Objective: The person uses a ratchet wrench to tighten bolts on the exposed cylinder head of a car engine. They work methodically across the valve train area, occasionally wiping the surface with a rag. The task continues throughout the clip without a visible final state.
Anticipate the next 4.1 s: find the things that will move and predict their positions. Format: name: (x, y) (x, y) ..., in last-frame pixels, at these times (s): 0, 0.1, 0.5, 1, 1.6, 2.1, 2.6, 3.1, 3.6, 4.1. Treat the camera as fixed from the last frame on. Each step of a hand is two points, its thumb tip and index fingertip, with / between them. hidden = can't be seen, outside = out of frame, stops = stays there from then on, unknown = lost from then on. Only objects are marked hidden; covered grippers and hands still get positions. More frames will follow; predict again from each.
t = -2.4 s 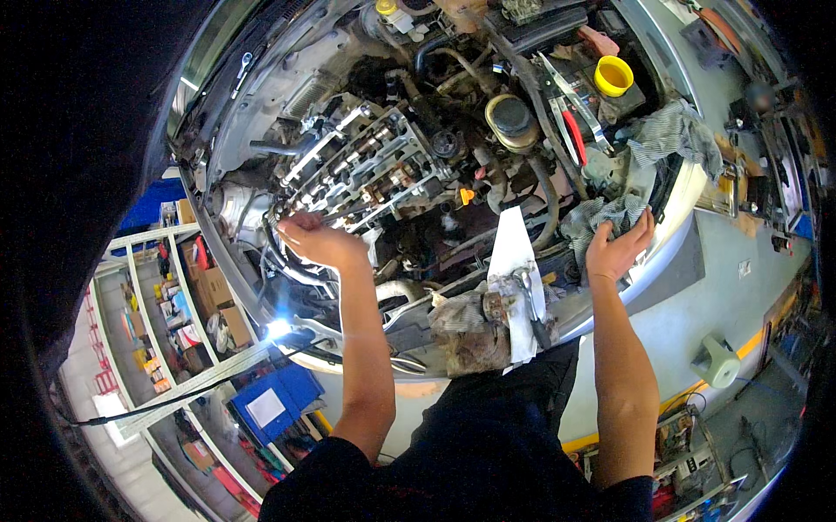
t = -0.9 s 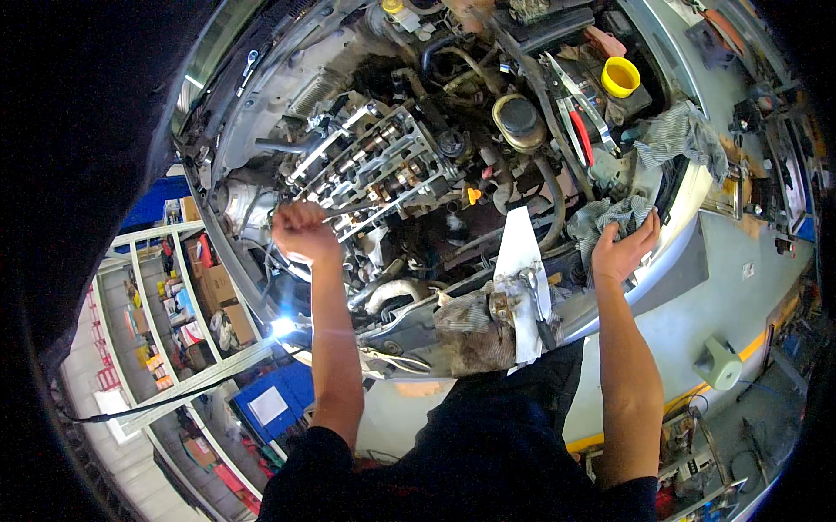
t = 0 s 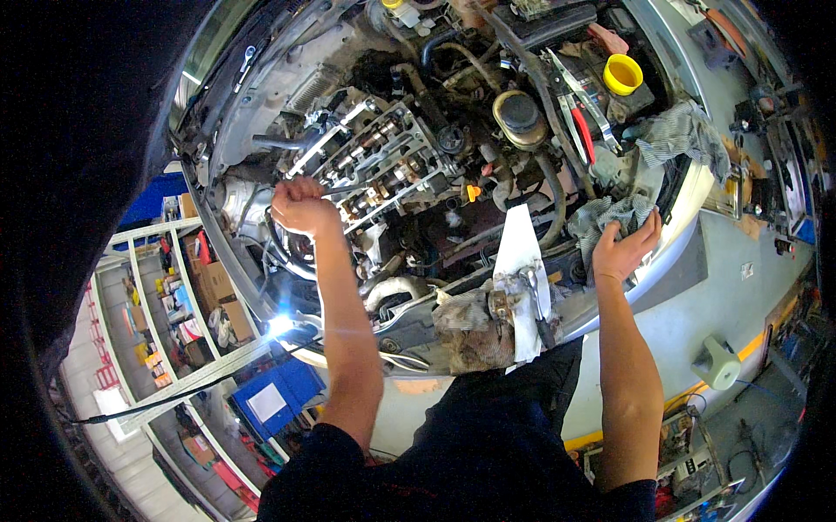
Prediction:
long steel socket extension bar: (342, 191) (342, 190) (308, 208) (308, 216) (309, 209) (315, 210) (305, 222) (316, 230) (318, 226) (301, 236)
left hand: (272, 186)/(292, 198) (277, 179)/(290, 198) (238, 221)/(256, 232) (245, 225)/(260, 238) (248, 205)/(266, 212) (253, 211)/(269, 224) (240, 234)/(256, 245) (253, 238)/(267, 250) (257, 225)/(273, 241) (240, 239)/(253, 255)

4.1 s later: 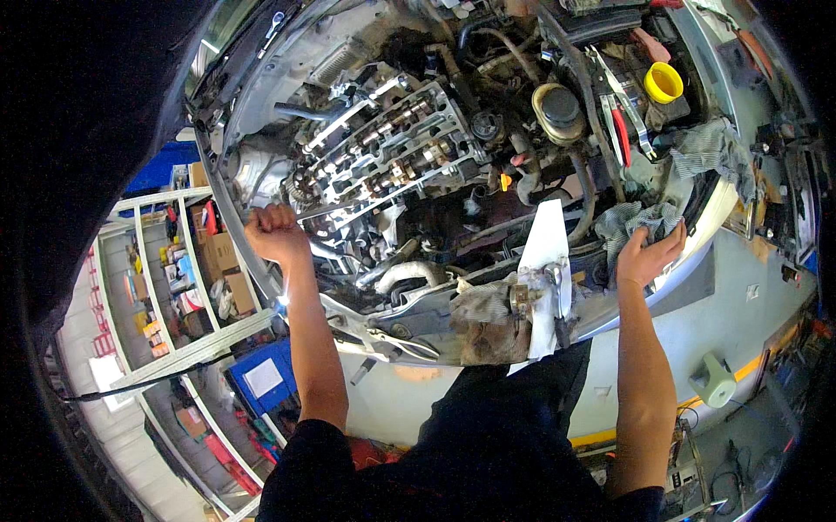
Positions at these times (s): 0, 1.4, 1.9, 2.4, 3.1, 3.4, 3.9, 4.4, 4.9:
long steel socket extension bar: (319, 211) (307, 223) (310, 225) stops
left hand: (253, 210)/(266, 227) (270, 228)/(263, 231) (273, 237)/(269, 241) (278, 245)/(272, 250) (275, 238)/(270, 238) (278, 238)/(273, 243) (282, 233)/(278, 239) (280, 241)/(276, 243) (282, 249)/(278, 241)

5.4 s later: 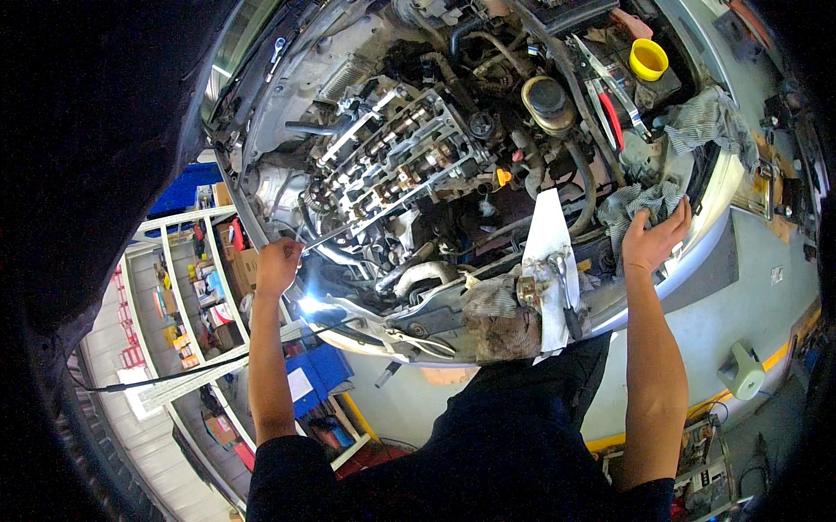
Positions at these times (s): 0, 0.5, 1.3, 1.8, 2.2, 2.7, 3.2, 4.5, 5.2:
long steel socket extension bar: (329, 238) (328, 237) (319, 223) stops
left hand: (299, 252)/(297, 252) (299, 244)/(297, 253) (291, 229)/(287, 232) (290, 225)/(285, 230) (290, 232)/(288, 231) (291, 224)/(289, 227) (293, 223)/(286, 224) (289, 221)/(284, 223) (291, 223)/(288, 244)

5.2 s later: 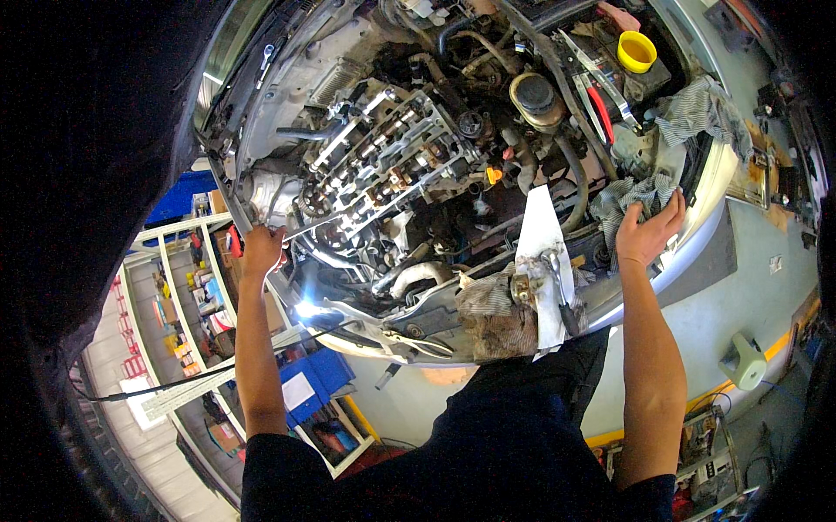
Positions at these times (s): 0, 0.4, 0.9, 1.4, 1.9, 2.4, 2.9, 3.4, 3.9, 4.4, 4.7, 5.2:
long steel socket extension bar: (312, 226) (309, 224) (310, 222) (313, 223) (294, 235) (364, 438) (447, 420) (457, 402) (479, 415) (514, 418) (531, 385) (423, 281)
black-handled ratchet wrench: (559, 292) (559, 292) (559, 292) (559, 292) (559, 292) (567, 270) (580, 366) (547, 428) (552, 448) (554, 456) (579, 424) (396, 347)
left hand: (285, 228)/(283, 249) (284, 222)/(283, 227) (282, 227)/(280, 222) (284, 226)/(275, 234) (267, 245)/(265, 249) (343, 438)/(357, 417) (497, 388)/(496, 364) (505, 395)/(500, 369) (515, 421)/(513, 394) (541, 423)/(543, 402) (517, 394)/(505, 375) (573, 350)/(574, 343)
right hand: (642, 203)/(676, 190) (641, 202)/(676, 189) (641, 201)/(676, 188) (641, 202)/(677, 188) (643, 201)/(678, 188) (554, 255)/(568, 244) (571, 305)/(562, 312) (538, 368)/(520, 339) (545, 396)/(527, 362) (550, 419)/(529, 389) (561, 392)/(561, 374) (454, 264)/(459, 236)

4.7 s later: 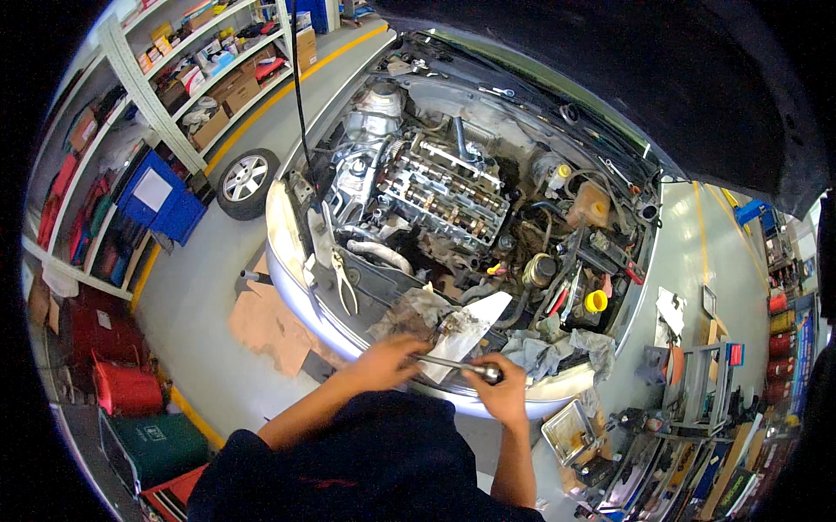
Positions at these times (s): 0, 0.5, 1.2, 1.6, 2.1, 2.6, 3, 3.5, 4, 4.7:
long steel socket extension bar: (441, 363) (482, 261) (439, 189) (438, 188) (438, 186) (431, 183) (428, 184) (431, 183) stops
black-handled ratchet wrench: (495, 380) (531, 264) (457, 171) (457, 165) (462, 163) (444, 136) (435, 136) (438, 130) (466, 141) (470, 144)
left hand: (415, 366)/(422, 348) (402, 400)/(403, 397) (398, 265)/(391, 255) (400, 269)/(391, 262) stops
right hand: (465, 375)/(476, 363) (517, 270)/(530, 265) (453, 178)/(466, 177) (453, 175)/(464, 172) (453, 171)/(465, 167) (436, 178)/(448, 160) (428, 177)/(445, 158) (435, 179)/(440, 160) (435, 155)/(444, 148) (439, 158)/(450, 153)

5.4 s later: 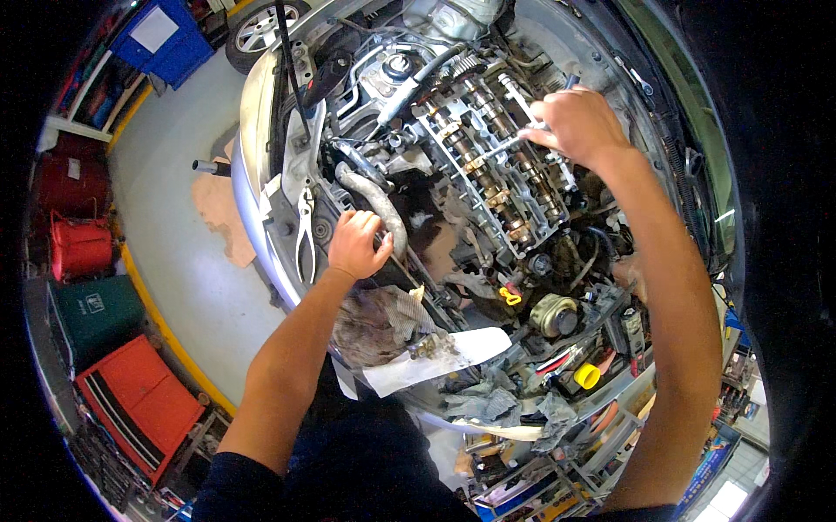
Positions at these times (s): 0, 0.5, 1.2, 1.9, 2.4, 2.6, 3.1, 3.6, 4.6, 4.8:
long steel socket extension bar: (500, 149) (520, 140) (530, 201) (526, 201) (520, 202) (526, 202) (520, 204) (520, 201) (545, 191) (543, 190)
black-handled ratchet wrench: (572, 130) (575, 122) (590, 197) (577, 199) (573, 199) (576, 200) (574, 204) (573, 196) (602, 190) (600, 186)
right hand: (516, 122)/(547, 117) (543, 115)/(564, 117) (559, 188)/(577, 196) (550, 195)/(571, 198) (544, 200)/(567, 192) (552, 205)/(566, 195) (544, 206)/(569, 211) (545, 197)/(565, 197) (576, 184)/(591, 184) (575, 181)/(591, 183)

